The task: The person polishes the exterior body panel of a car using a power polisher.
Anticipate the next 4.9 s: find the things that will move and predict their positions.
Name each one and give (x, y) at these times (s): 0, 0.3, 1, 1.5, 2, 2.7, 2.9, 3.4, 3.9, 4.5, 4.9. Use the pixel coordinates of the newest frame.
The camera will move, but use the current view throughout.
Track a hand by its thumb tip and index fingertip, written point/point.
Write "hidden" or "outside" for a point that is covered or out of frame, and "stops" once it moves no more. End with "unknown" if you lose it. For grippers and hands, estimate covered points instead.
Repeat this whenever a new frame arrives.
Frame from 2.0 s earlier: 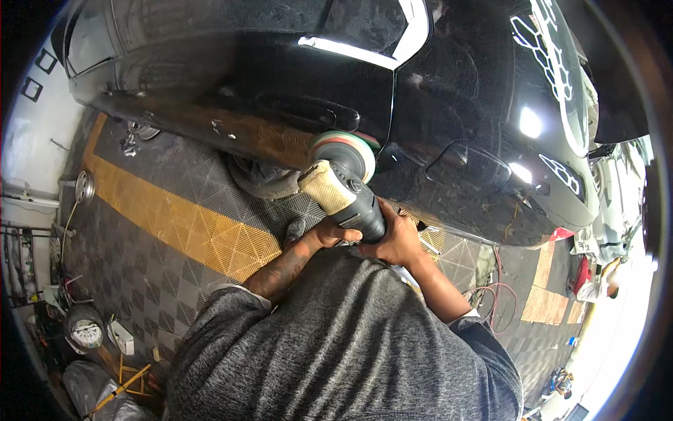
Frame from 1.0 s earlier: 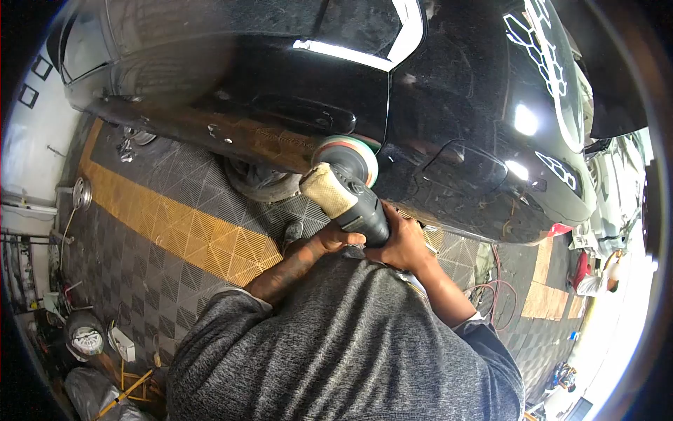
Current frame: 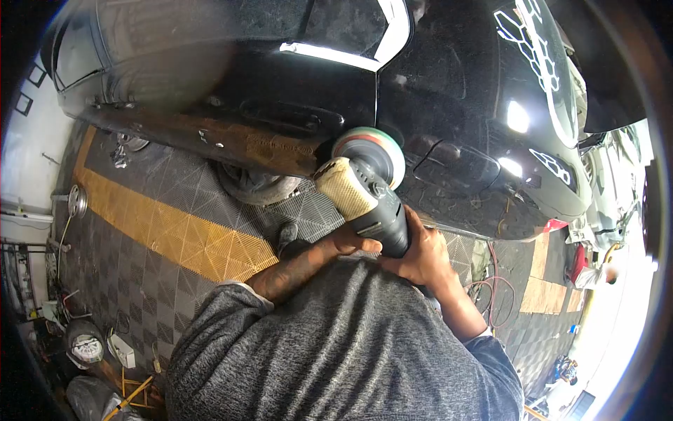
power polisher with green and red pad: (364, 193) (358, 197) (330, 190) (355, 195) (353, 199) (358, 198) (350, 203) (346, 199) (351, 196) (333, 198) (328, 202)
left hand: (377, 250)/(391, 214) (373, 250)/(386, 216) (349, 235)/(356, 208) (369, 247)/(376, 215) (374, 246)/(379, 215) (378, 247)/(380, 215) (372, 246)/(372, 218) (370, 241)/(369, 213) (371, 246)/(370, 206) (352, 245)/(352, 208) (347, 244)/(345, 208)
right hand: (388, 260)/(403, 205) (384, 259)/(398, 204) (357, 246)/(367, 194) (377, 252)/(388, 200) (382, 253)/(385, 206) (377, 253)/(382, 210) (371, 257)/(377, 217) (367, 250)/(373, 215) (360, 247)/(370, 213) (341, 251)/(355, 220) (340, 254)/(348, 220)

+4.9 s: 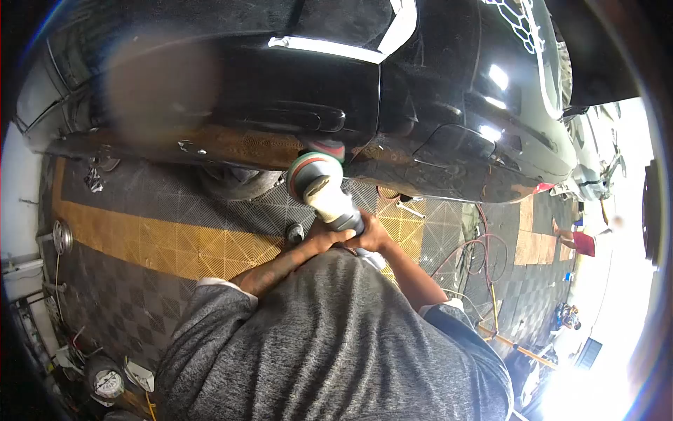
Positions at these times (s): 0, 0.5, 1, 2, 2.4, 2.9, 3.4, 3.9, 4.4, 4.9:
power polisher with green and red pad: (326, 195) (337, 194) (345, 187) (346, 169) (341, 170) (356, 178) (347, 188) (381, 184) (391, 168) (387, 176)
left hand: (353, 234)/(343, 198) (364, 233)/(351, 202) (368, 234)/(361, 197) (375, 225)/(362, 176) (381, 227)/(366, 177) (383, 233)/(373, 187) (368, 226)/(372, 201) (379, 235)/(380, 204) (387, 219)/(383, 189) (379, 213)/(373, 181)
right hand: (347, 246)/(347, 209) (359, 240)/(357, 208) (358, 237)/(363, 200) (356, 233)/(354, 190) (365, 233)/(361, 187) (370, 241)/(367, 196) (355, 239)/(365, 201) (383, 240)/(385, 214) (389, 231)/(391, 200) (399, 219)/(393, 215)

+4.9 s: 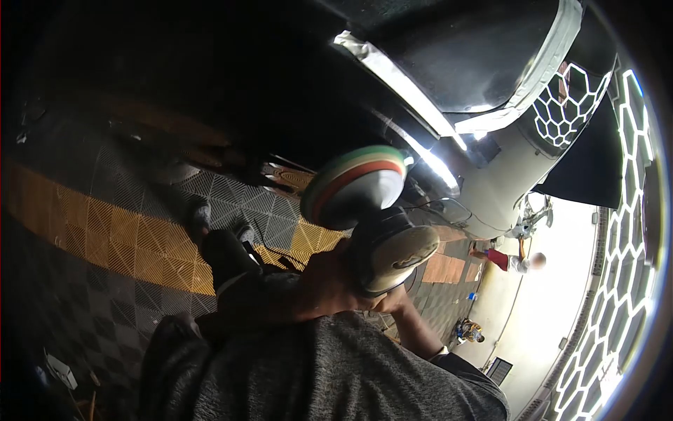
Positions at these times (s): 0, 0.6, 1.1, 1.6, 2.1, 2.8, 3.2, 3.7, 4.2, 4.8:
power polisher with green and red pad: (376, 228) (375, 223) (384, 227) (367, 227) (339, 226) (291, 224) (324, 233) (326, 230) (316, 237) (337, 246)
left hand: (380, 286)/(376, 245) (383, 294)/(384, 248) (378, 298)/(379, 253) (375, 300)/(375, 248) (363, 291)/(356, 238) (308, 280)/(308, 236) (342, 287)/(338, 240) (352, 289)/(343, 235) (335, 290)/(336, 259) (353, 299)/(356, 269)
right hand: (372, 271)/(360, 260) (353, 305)/(367, 255) (363, 308)/(370, 259) (351, 296)/(363, 249) (339, 286)/(351, 238) (318, 287)/(332, 234) (336, 292)/(347, 248) (336, 289)/(340, 239) (347, 299)/(361, 249) (359, 310)/(377, 258)

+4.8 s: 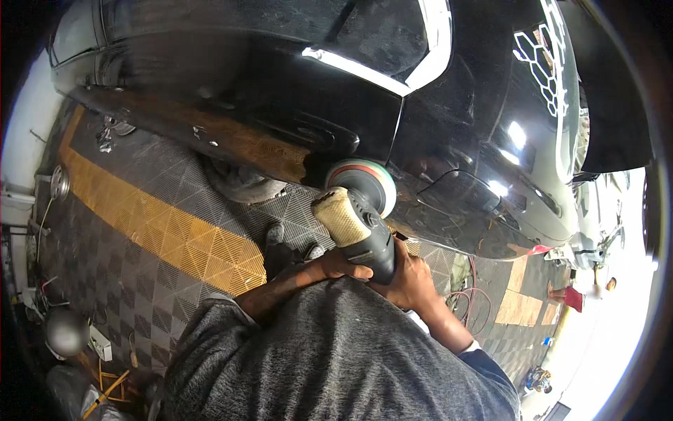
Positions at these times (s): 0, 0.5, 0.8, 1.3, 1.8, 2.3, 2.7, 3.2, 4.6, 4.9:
power polisher with green and red pad: (354, 221) (372, 213) (339, 214) (338, 213) (345, 216) (316, 209) (352, 213) (312, 207) (355, 217) (325, 208)
left hand: (368, 275)/(377, 251) (382, 277)/(391, 253) (359, 267)/(364, 235) (354, 261)/(354, 228) (365, 265)/(368, 228) (337, 257)/(336, 219) (359, 263)/(366, 227) (336, 256)/(339, 223) (364, 270)/(370, 238) (338, 261)/(343, 222)
right hand: (372, 285)/(394, 236) (390, 286)/(415, 234) (360, 271)/(374, 225) (351, 267)/(365, 225) (357, 267)/(369, 233) (330, 257)/(339, 224) (350, 264)/(366, 222) (339, 257)/(350, 215) (366, 273)/(383, 234) (334, 261)/(349, 225)

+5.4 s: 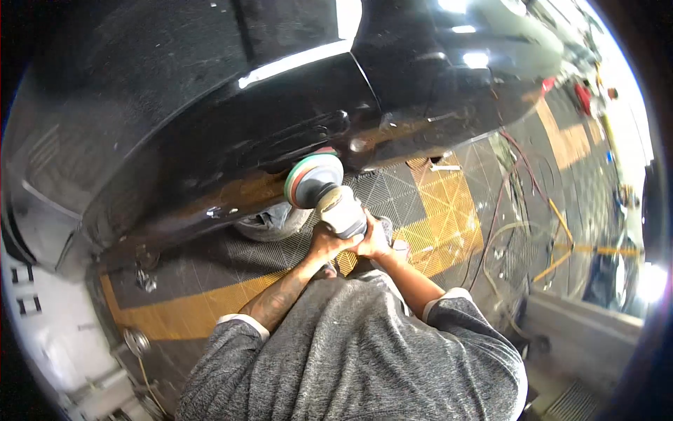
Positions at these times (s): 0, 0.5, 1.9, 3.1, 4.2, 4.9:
power polisher with green and red pad: (332, 201) (346, 189) (352, 195) (361, 198) (293, 224) (288, 219)
left hand: (358, 239)/(345, 210) (367, 232)/(355, 202) (353, 214)/(361, 201) (365, 218)/(370, 205) (284, 239)/(284, 230) (282, 242)/(283, 229)
right hand: (341, 242)/(351, 209) (349, 236)/(358, 197) (358, 220)/(362, 211) (351, 225)/(360, 216) (319, 240)/(321, 222) (321, 233)/(320, 218)

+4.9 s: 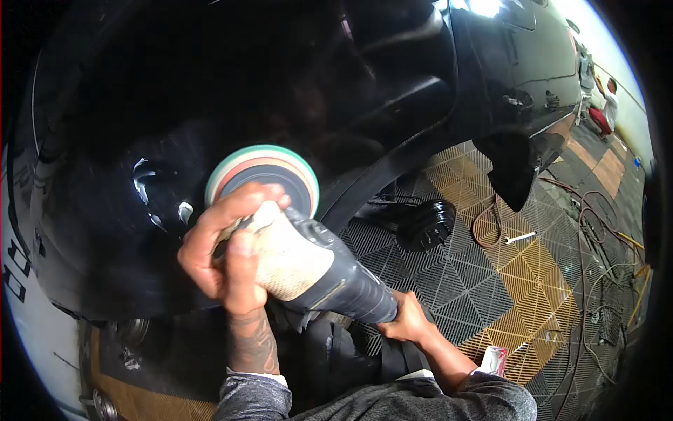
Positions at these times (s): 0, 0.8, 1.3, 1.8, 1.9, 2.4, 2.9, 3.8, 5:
power polisher with green and red pad: (299, 253) (319, 266) (326, 264) (342, 249) (342, 248) (427, 190) (345, 196) (244, 237) (184, 217)
left hand: (245, 237)/(257, 192) (304, 264)/(305, 227) (311, 257)/(315, 221) (336, 234)/(343, 202) (332, 225)/(336, 192) (463, 135)/(462, 118) (337, 168)/(328, 130) (172, 269)/(167, 236) (89, 198)/(106, 161)
right hand: (376, 320)/(373, 292) (383, 318)/(381, 295) (385, 318)/(384, 296) (393, 314)/(393, 292) (394, 315)/(394, 296) (422, 294)/(427, 283) (382, 303)/(385, 292) (322, 304)/(325, 291) (297, 311)/(296, 277)

